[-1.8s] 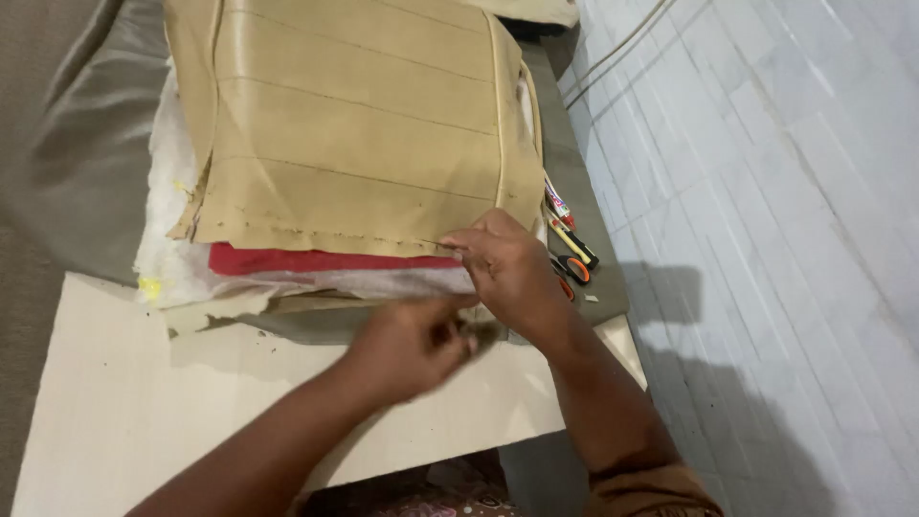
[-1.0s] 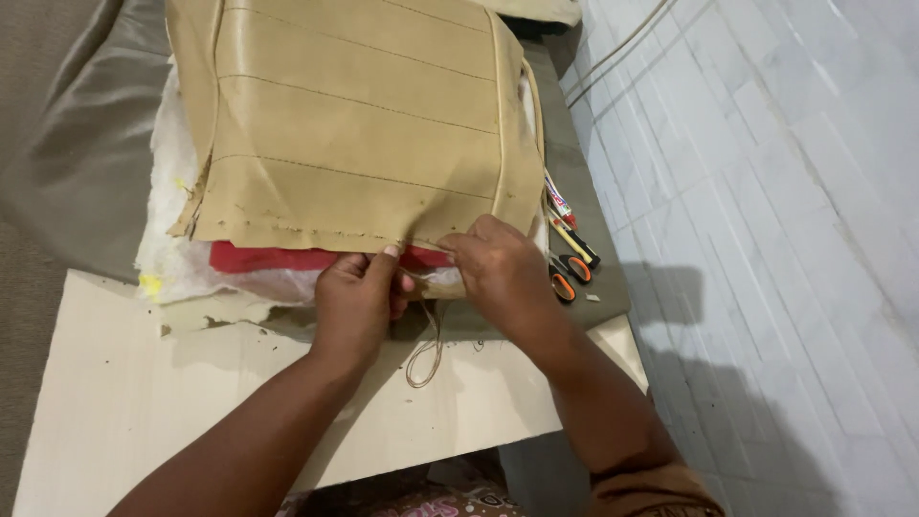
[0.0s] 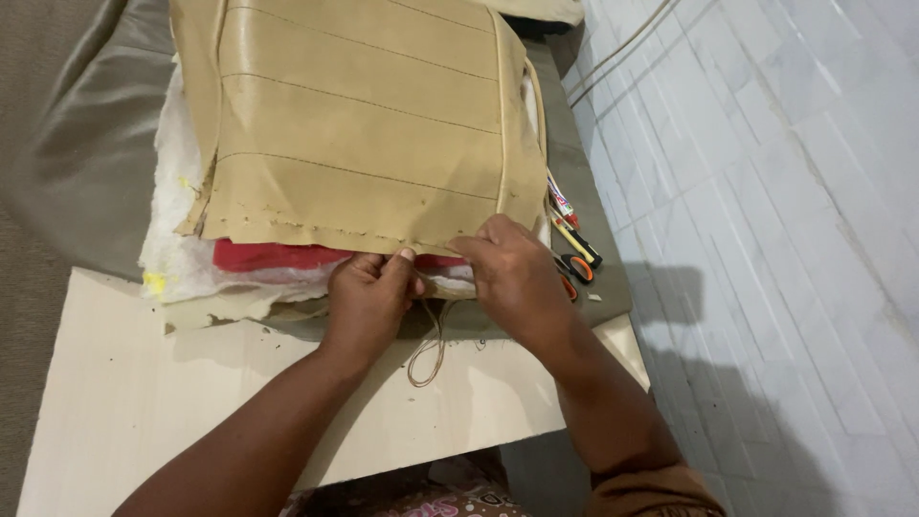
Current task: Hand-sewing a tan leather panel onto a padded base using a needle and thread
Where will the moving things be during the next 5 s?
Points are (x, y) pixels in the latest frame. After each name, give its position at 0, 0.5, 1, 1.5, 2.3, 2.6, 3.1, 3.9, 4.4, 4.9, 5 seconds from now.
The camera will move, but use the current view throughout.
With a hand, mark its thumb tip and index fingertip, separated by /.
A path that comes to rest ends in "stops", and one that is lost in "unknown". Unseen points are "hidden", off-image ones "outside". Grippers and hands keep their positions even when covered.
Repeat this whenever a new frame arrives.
needle with brown thread: (442, 248) (444, 247) (424, 249) (423, 243) (374, 235) (372, 370) (401, 240) (402, 245) (454, 391) (449, 239) (461, 233)
left hand: (404, 254)/(415, 283) (407, 252)/(415, 282) (410, 253)/(415, 279) (394, 239)/(409, 279) (393, 247)/(403, 270) (396, 244)/(400, 268) (394, 238)/(407, 269) (407, 237)/(406, 272) (399, 234)/(409, 279) (435, 258)/(430, 279) (441, 262)/(433, 280)
right hand: (468, 251)/(454, 253) (475, 248)/(455, 253) (447, 246)/(429, 252) (450, 237)/(435, 241) (374, 235)/(385, 232) (379, 391)/(376, 395) (397, 248)/(417, 240) (392, 261)/(410, 243) (463, 391)/(467, 389) (467, 237)/(435, 216) (470, 232)/(456, 228)

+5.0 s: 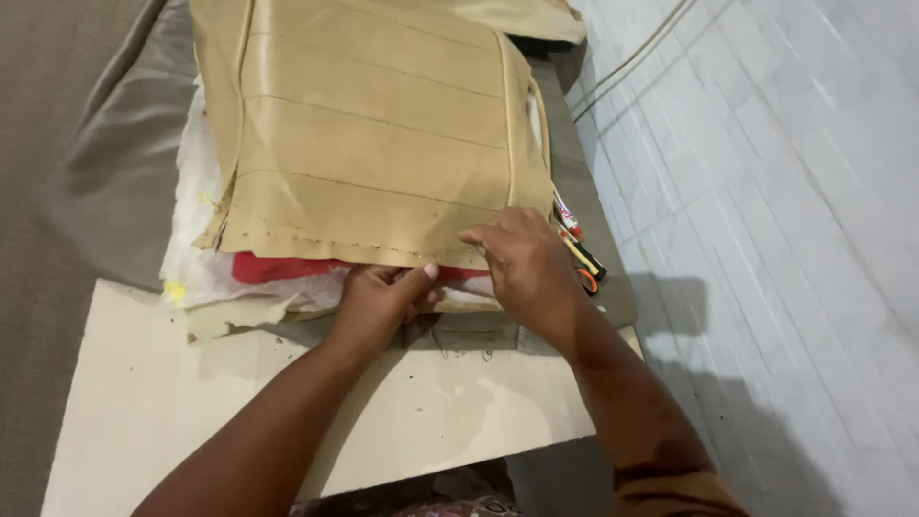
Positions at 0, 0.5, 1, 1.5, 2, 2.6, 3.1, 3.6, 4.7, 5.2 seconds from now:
needle with brown thread: (467, 246) (458, 258) (445, 259) (430, 257) (405, 250) (419, 272) (464, 258) (468, 250) (461, 230) (456, 227)
left hand: (447, 274)/(440, 292) (433, 273)/(434, 292) (415, 260)/(419, 286) (414, 259)/(426, 293) (411, 261)/(421, 283) (432, 279)/(447, 303) (417, 274)/(435, 306) (410, 267)/(431, 305) (420, 266)/(434, 309) (425, 270)/(439, 309)
right hand: (476, 245)/(462, 241) (484, 256)/(470, 262) (465, 262)/(453, 260) (439, 258)/(440, 246) (409, 261)/(415, 245) (440, 277)/(442, 278) (450, 277)/(461, 251) (473, 241)/(471, 235) (465, 222)/(462, 224) (461, 221)/(463, 213)

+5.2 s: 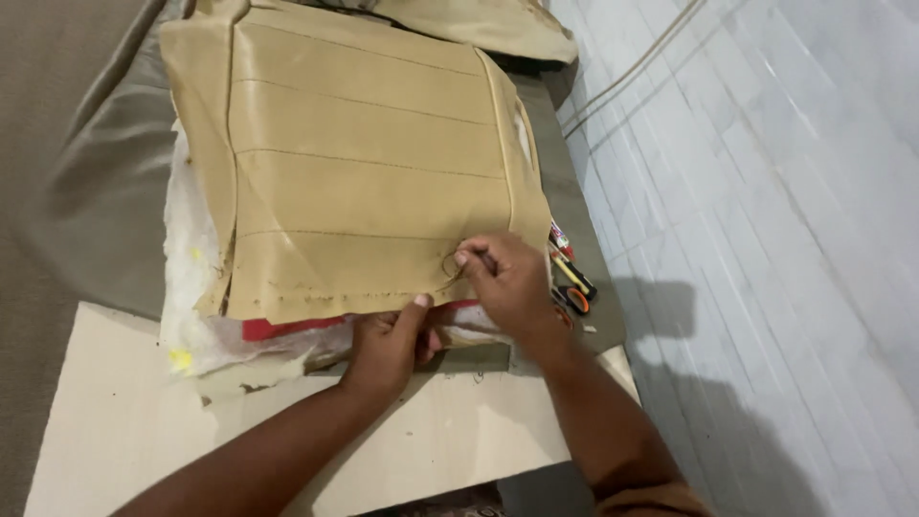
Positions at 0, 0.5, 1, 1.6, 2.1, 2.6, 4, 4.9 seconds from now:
needle with brown thread: (454, 258) (449, 260) (443, 264) (446, 266) (449, 267) (453, 279) (502, 284) (478, 271)
left hand: (423, 300)/(437, 338) (420, 306)/(436, 347) (422, 305)/(437, 352) (418, 308)/(432, 352) (414, 306)/(429, 347) (424, 303)/(431, 339) (440, 312)/(452, 301) (446, 284)/(454, 307)
right hand: (459, 252)/(460, 244) (455, 260)/(454, 257) (453, 266)/(452, 258) (456, 267)/(454, 259) (461, 268)/(457, 256) (472, 275)/(461, 275) (511, 273)/(501, 277) (490, 279)/(485, 275)

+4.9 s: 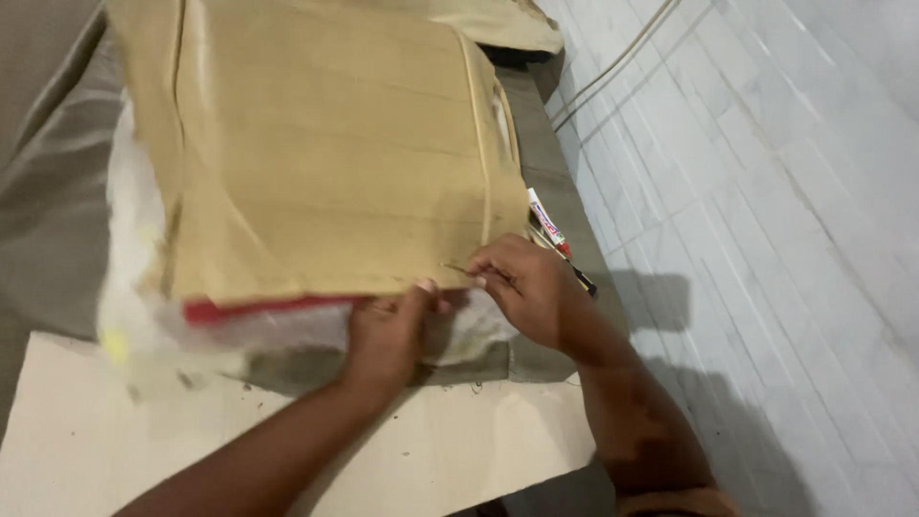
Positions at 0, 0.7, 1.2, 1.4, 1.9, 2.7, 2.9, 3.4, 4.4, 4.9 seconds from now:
needle with brown thread: (461, 270) (484, 286) (466, 284) (454, 287) (413, 287) (439, 294) (436, 383) (436, 300) (463, 289) (446, 291)
left hand: (427, 285)/(437, 311) (433, 291)/(434, 303) (430, 294)/(441, 314) (439, 284)/(449, 309) (428, 309)/(433, 319) (423, 281)/(441, 314) (442, 301)/(434, 327) (453, 330)/(438, 340) (431, 304)/(440, 328) (426, 303)/(437, 326)
right hand: (474, 279)/(469, 274) (502, 288)/(504, 293) (480, 282)/(473, 284) (458, 287)/(452, 283) (427, 295)/(422, 292) (442, 294)/(445, 287) (429, 405)/(438, 393) (436, 309)/(446, 307) (478, 298)/(470, 290) (460, 295)/(454, 298)

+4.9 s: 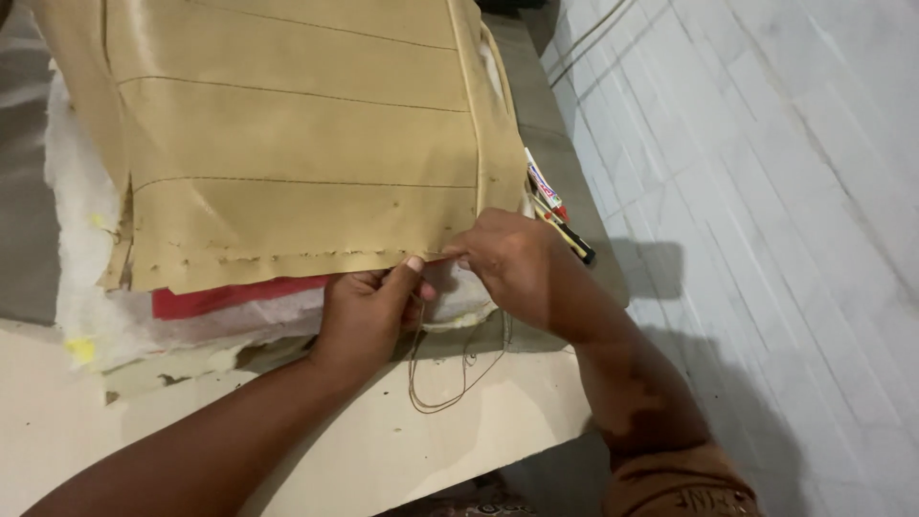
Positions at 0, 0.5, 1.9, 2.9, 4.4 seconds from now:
needle with brown thread: (438, 257) (425, 252) (412, 273) (400, 294) (423, 237)
left hand: (417, 270)/(429, 295) (408, 260)/(426, 290) (402, 255)/(418, 276) (394, 253)/(414, 275) (401, 285)/(394, 267)
right hand: (453, 260)/(447, 265) (432, 252)/(429, 245) (418, 332)/(426, 331) (399, 339)/(404, 339) (447, 238)/(421, 231)

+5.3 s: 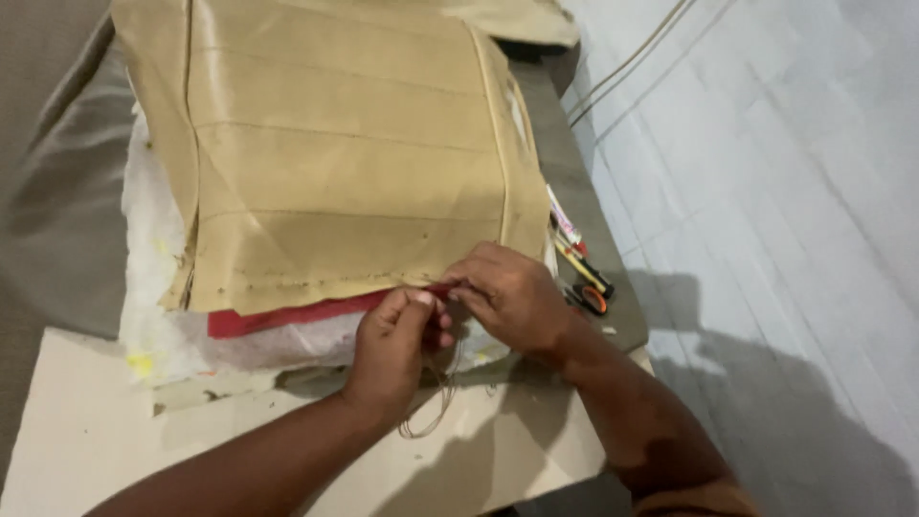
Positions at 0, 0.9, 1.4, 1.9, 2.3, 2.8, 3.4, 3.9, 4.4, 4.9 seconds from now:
tan leather panel with padded backing: (345, 144) (358, 143) (355, 141) (375, 141) (362, 143) (365, 132) (355, 152) (377, 164) (355, 148) (350, 147)
needle with brown thread: (439, 283) (444, 270) (456, 270) (461, 275) (447, 274) (433, 269) (423, 294) (469, 281) (475, 352) (424, 280)
left hand: (431, 298)/(432, 314) (431, 310)/(424, 304) (419, 285)/(429, 297) (424, 288)/(431, 303) (417, 283)/(433, 295) (416, 281)/(430, 298) (428, 305)/(436, 313) (410, 290)/(442, 307) (411, 282)/(445, 308) (395, 274)/(419, 285)
right hand: (454, 286)/(444, 281) (463, 271)/(456, 267) (468, 273)/(459, 269) (469, 276)/(460, 275) (471, 270)/(459, 273) (445, 277)/(443, 267) (421, 324)/(411, 313) (473, 274)/(481, 269) (500, 391)/(496, 405) (423, 291)/(433, 282)

